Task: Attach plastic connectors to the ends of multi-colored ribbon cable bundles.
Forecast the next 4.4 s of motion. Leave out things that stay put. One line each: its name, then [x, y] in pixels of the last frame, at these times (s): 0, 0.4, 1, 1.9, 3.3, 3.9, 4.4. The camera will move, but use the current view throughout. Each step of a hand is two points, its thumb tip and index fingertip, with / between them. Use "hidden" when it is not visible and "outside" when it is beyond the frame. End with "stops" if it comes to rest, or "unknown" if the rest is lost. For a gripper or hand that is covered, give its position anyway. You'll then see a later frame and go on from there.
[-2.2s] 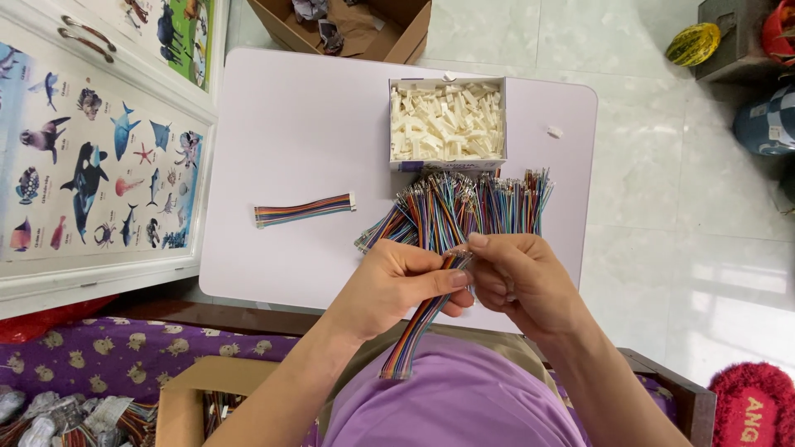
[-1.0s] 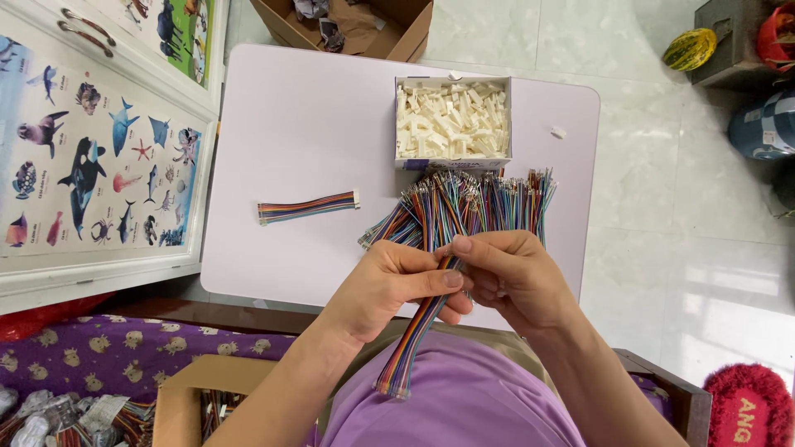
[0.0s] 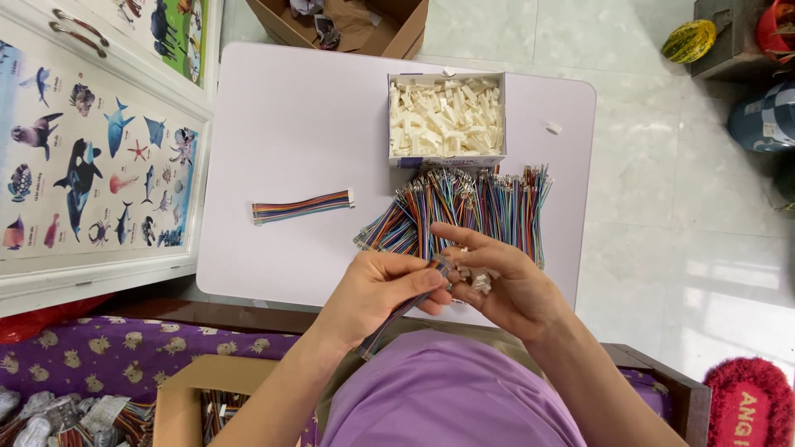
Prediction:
rainbow ribbon cable: [397, 310] [402, 323] [397, 325] [388, 320] [380, 301] stops
white plastic connector: hidden hidden [456, 282] [452, 288] [440, 270] [437, 278] [431, 278]
handful of white plastic connectors: [479, 283] [489, 299] [487, 281] hidden [478, 274] [473, 280] [469, 279]
left hand: [430, 268]/[444, 274] [439, 292]/[447, 300] [443, 303]/[448, 313] [438, 304]/[434, 317] [433, 278]/[432, 296] [423, 281]/[412, 297] [418, 287]/[406, 299]
right hand: [466, 259]/[437, 230] [458, 276]/[445, 271] [463, 281]/[451, 276] [464, 287]/[454, 283] [449, 274]/[444, 272] [443, 284]/[440, 283] [439, 282]/[436, 281]

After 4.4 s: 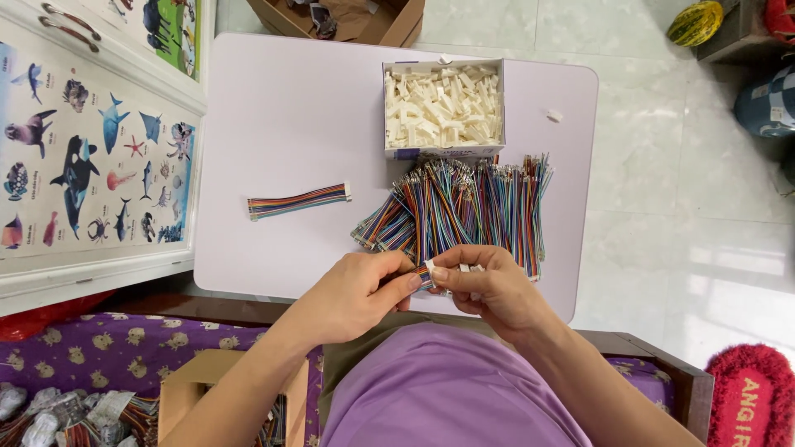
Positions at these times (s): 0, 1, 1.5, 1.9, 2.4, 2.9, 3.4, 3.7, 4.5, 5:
rainbow ribbon cable: [373, 292] [311, 176] stops
rainbow ribbon cable: hidden [454, 218] [470, 244] [476, 222] [433, 228] [434, 224] [417, 239] [427, 287] [410, 286] [406, 301]
white plastic connector: [430, 268] [360, 170] stops
handful of white plastic connectors: [468, 268] hidden hidden hidden hidden hidden hidden hidden hidden [487, 279]
left hand: [417, 277]/[405, 290] [413, 289]/[428, 250] [415, 249]/[439, 252] [404, 238]/[453, 249] [449, 253]/[462, 260] [461, 270]/[471, 273] [403, 189]/[422, 201] [446, 236]/[459, 239] [443, 245]/[452, 258] [440, 272]/[450, 280]
right hand: [438, 272]/[435, 271] [481, 241]/[469, 263] [520, 304]/[504, 328] [490, 292]/[472, 303] [459, 289]/[456, 305] [464, 285]/[456, 299] [453, 304]/[451, 316] [491, 246]/[464, 252] [480, 213]/[452, 231] [465, 244]/[435, 243]

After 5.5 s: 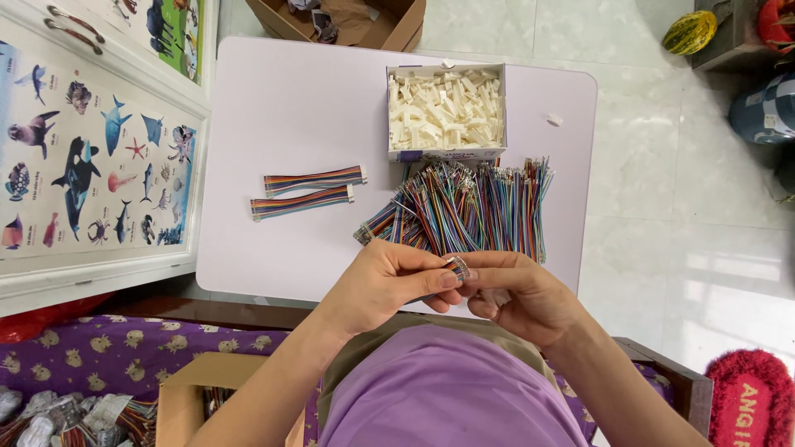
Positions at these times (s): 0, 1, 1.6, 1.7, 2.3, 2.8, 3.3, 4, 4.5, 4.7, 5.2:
rainbow ribbon cable: [404, 298] [398, 299] [391, 295] [391, 295] [396, 292] [386, 287] [370, 278] [347, 241] [302, 174] stops
white plastic connector: hidden [460, 274] [457, 268] [458, 265] [456, 267] [452, 272] [443, 260] [403, 216] [330, 134] stops
handful of white plastic connectors: [497, 297] [505, 293] [508, 274] [511, 265] [501, 262] [494, 270] [485, 260] hidden hidden hidden hidden
left hand: [448, 273]/[460, 275] [441, 281]/[444, 295] [442, 279]/[440, 291] [442, 277]/[441, 289] [447, 285]/[441, 295] [434, 275]/[436, 291] [433, 270]/[429, 292] [393, 225]/[393, 234] [460, 278]/[433, 280] [460, 277]/[456, 286] [476, 287]/[496, 266]
right hand: [472, 270]/[447, 262] [476, 274]/[461, 263] [470, 269]/[458, 261] [470, 270]/[458, 261] [458, 277]/[454, 270] [453, 273]/[448, 269] [445, 272]/[442, 267] [456, 253]/[448, 247] [468, 269]/[481, 259] [469, 268]/[474, 271] [489, 282]/[478, 293]

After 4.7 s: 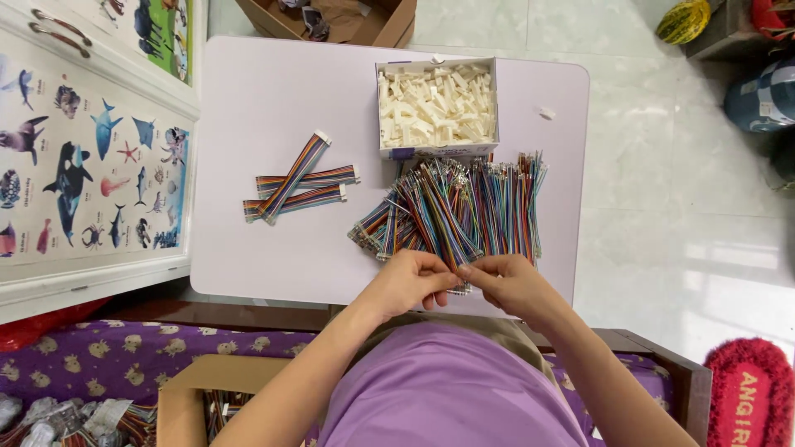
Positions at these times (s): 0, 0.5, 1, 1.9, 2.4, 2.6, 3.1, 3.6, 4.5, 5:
rainbow ribbon cable: [442, 230] [437, 223] [430, 231] [428, 307] [421, 308] [418, 301] [411, 306] [404, 304] [390, 308] [387, 306]
white plastic connector: hidden hidden hidden hidden hidden hidden [458, 250] [452, 273] [461, 281] [457, 280]
handful of white plastic connectors: hidden hidden hidden hidden hidden hidden [487, 281] [494, 279] [508, 300] [506, 275]
left hand: [456, 278]/[452, 287] [471, 288]/[491, 266] [427, 214]/[443, 218] [461, 267]/[470, 275] [458, 262]/[471, 271] [446, 259]/[458, 271] [443, 274]/[453, 283] [446, 288]/[456, 291] [443, 294]/[438, 307] [440, 289]/[437, 300]
right hand: [465, 269]/[471, 272] [485, 283]/[474, 294] [455, 293]/[455, 310] [474, 234]/[452, 253] [459, 246]/[444, 251] [463, 238]/[449, 244] [474, 254]/[452, 236] [468, 281]/[452, 271] [474, 283]/[457, 275] [470, 284]/[457, 275]

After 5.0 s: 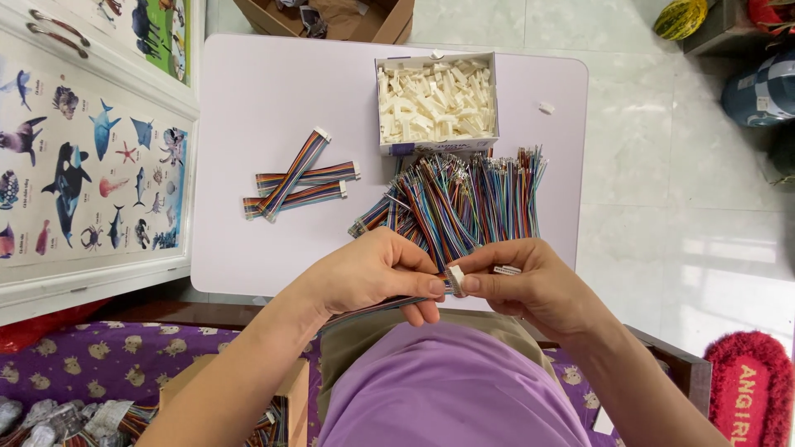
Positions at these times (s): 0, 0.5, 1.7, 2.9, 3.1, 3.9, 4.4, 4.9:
rainbow ribbon cable: [388, 303] [387, 305] [379, 298] [353, 258] [292, 199] [307, 202] stops
rainbow ribbon cable: hidden hidden hidden hidden hidden [447, 232] [439, 201] [425, 250]
white plastic connector: [457, 277] [455, 276] [441, 276] [412, 229] [329, 160] [341, 165] stops
handful of white plastic connectors: [507, 271] [502, 271] [487, 274] hidden hidden hidden hidden hidden
left hand: [440, 286]/[438, 296] [444, 292]/[441, 299] [439, 289]/[436, 299] [405, 239]/[404, 245] [331, 179]/[322, 167] [436, 244]/[448, 257] [461, 256]/[474, 247] [421, 190]/[441, 191]
right hand: [470, 280]/[458, 271] [464, 279]/[454, 272] [447, 282]/[444, 277] [454, 249]/[447, 249] [483, 248]/[487, 259] [481, 264]/[483, 269] [472, 266]/[471, 287] [465, 308]/[459, 320]

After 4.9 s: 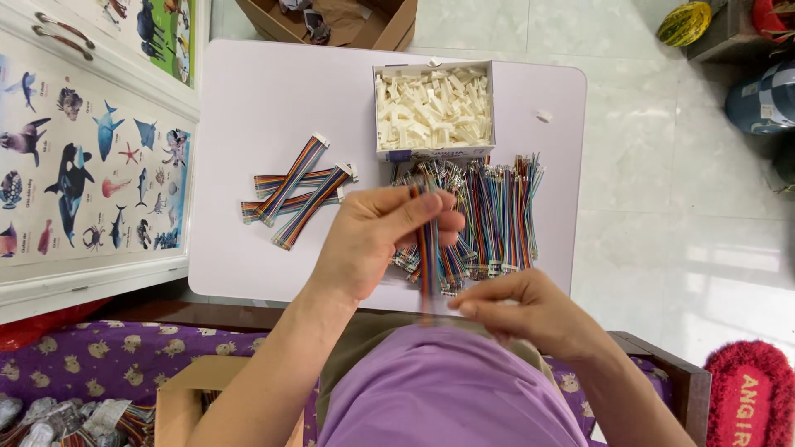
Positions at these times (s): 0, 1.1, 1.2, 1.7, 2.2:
rainbow ribbon cable: [427, 255] [425, 306] [420, 308] [420, 288] [415, 314]
left hand: [423, 194]/[444, 196] [459, 266]/[467, 274] [460, 267]/[466, 275] [446, 254]/[457, 262] [447, 286]/[458, 292]
right hand: [466, 313]/[460, 324] [479, 229]/[459, 252] [483, 227]/[451, 251] [492, 212]/[449, 229] [472, 262]/[461, 254]

